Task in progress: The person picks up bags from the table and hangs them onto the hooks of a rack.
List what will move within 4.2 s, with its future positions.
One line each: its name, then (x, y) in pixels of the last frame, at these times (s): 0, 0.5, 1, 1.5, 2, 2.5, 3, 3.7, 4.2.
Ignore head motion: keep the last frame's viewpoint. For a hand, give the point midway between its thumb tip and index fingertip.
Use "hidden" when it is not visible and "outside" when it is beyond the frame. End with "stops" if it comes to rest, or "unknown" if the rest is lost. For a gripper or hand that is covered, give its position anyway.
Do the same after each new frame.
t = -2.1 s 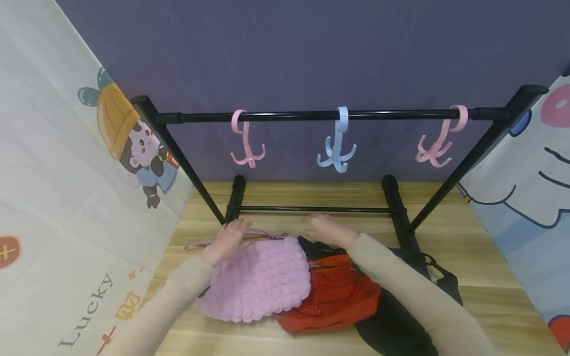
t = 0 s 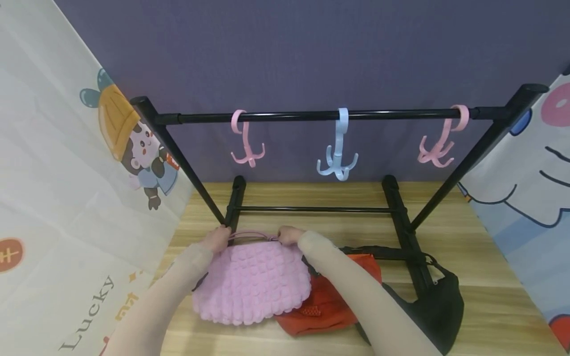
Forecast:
pink puffy handbag: (253, 282) (252, 283) (251, 283) (251, 284) (252, 285) (252, 286) (253, 286) (251, 277) (251, 252)
left hand: (228, 240) (231, 242) (229, 240) (234, 240) (230, 232) (231, 227) (230, 221) (224, 215) (216, 196)
right hand: (279, 243) (275, 243) (274, 237) (274, 229) (272, 227) (275, 231) (271, 226) (268, 229) (263, 207)

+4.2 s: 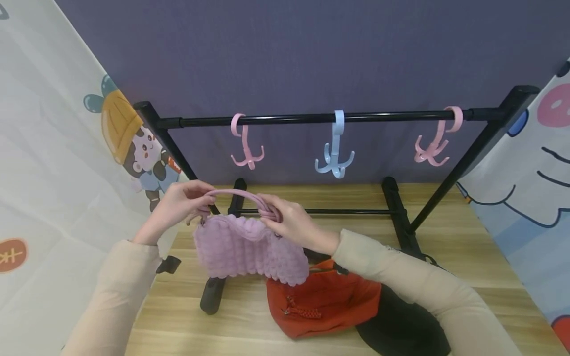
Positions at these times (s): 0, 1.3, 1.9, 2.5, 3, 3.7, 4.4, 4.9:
pink puffy handbag: (249, 252) (260, 222) (260, 222) (261, 222) (261, 222) (267, 219) stops
left hand: (215, 197) (223, 149) (226, 151) (228, 158) (226, 162) (233, 169) (228, 170) (242, 187)
right hand: (262, 208) (271, 161) (271, 164) (272, 165) (270, 167) (271, 169) (277, 168) (287, 181)

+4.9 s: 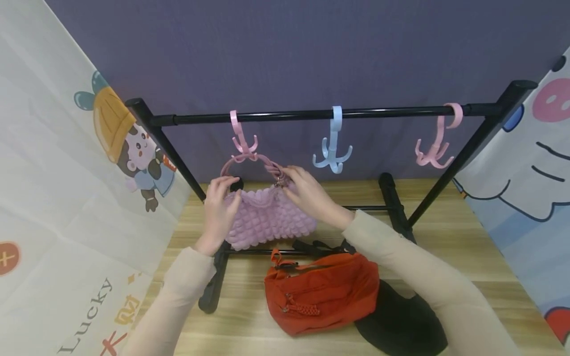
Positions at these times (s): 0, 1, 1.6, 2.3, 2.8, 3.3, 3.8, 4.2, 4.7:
left hand: (239, 186) (298, 241) (305, 263) (303, 266) (302, 270) (304, 273) (303, 270) (299, 265) (296, 259)
right hand: (285, 179) (322, 223) (338, 245) (344, 254) (345, 259) (344, 260) (344, 261) (343, 259) (344, 254)

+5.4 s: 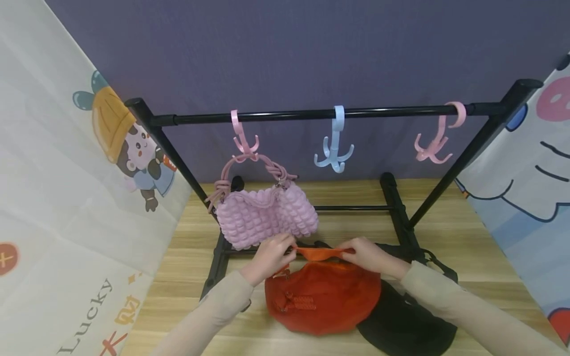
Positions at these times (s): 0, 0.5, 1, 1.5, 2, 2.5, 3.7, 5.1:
orange shoulder bag: (322, 298) (321, 295) (320, 294) (324, 290) (327, 273) (332, 266) (342, 239) (343, 221)
left hand: (297, 250) (294, 256) (295, 256) (297, 259) (298, 254) (300, 246) (307, 190) (311, 147)
right hand: (341, 256) (339, 249) (339, 248) (345, 249) (351, 242) (360, 232) (374, 190) (372, 156)

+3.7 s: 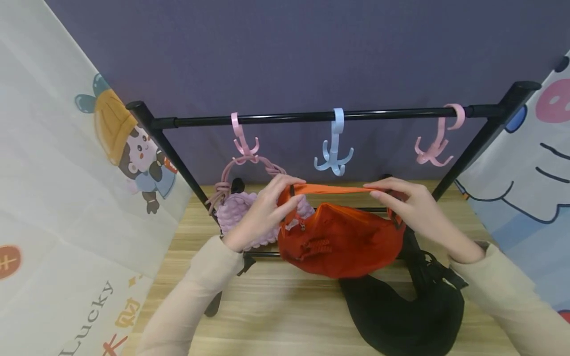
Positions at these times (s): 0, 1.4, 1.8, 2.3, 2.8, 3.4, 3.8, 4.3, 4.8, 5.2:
orange shoulder bag: (341, 240) (342, 222) (343, 221) (343, 222) (343, 225) (342, 227) (343, 224) (342, 217) stops
left hand: (306, 191) (311, 148) (313, 148) (315, 152) (316, 157) (318, 162) (320, 165) (322, 166) (321, 169) (317, 178)
right hand: (373, 191) (371, 158) (371, 157) (372, 159) (373, 162) (373, 166) (372, 169) (369, 170) (369, 170) (373, 172)

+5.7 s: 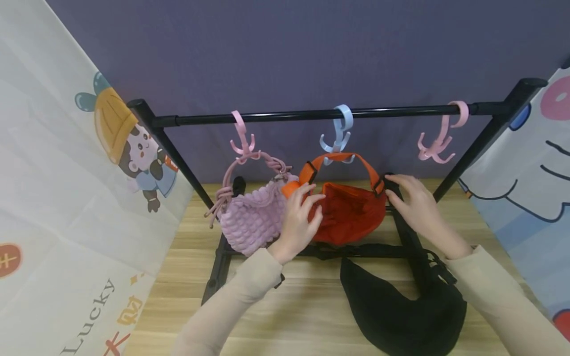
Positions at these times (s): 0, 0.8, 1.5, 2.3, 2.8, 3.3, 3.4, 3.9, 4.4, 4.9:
black crescent bag: (408, 324) (408, 324) (408, 324) (406, 322) (406, 322) (406, 325) (406, 326) (404, 328) (400, 328) (394, 325)
left hand: (325, 201) (346, 234) (357, 253) (360, 262) (358, 263) (356, 261) (356, 264) (355, 273) (356, 260) (360, 250)
right hand: (391, 185) (405, 219) (408, 239) (409, 249) (410, 252) (407, 253) (405, 254) (402, 254) stops

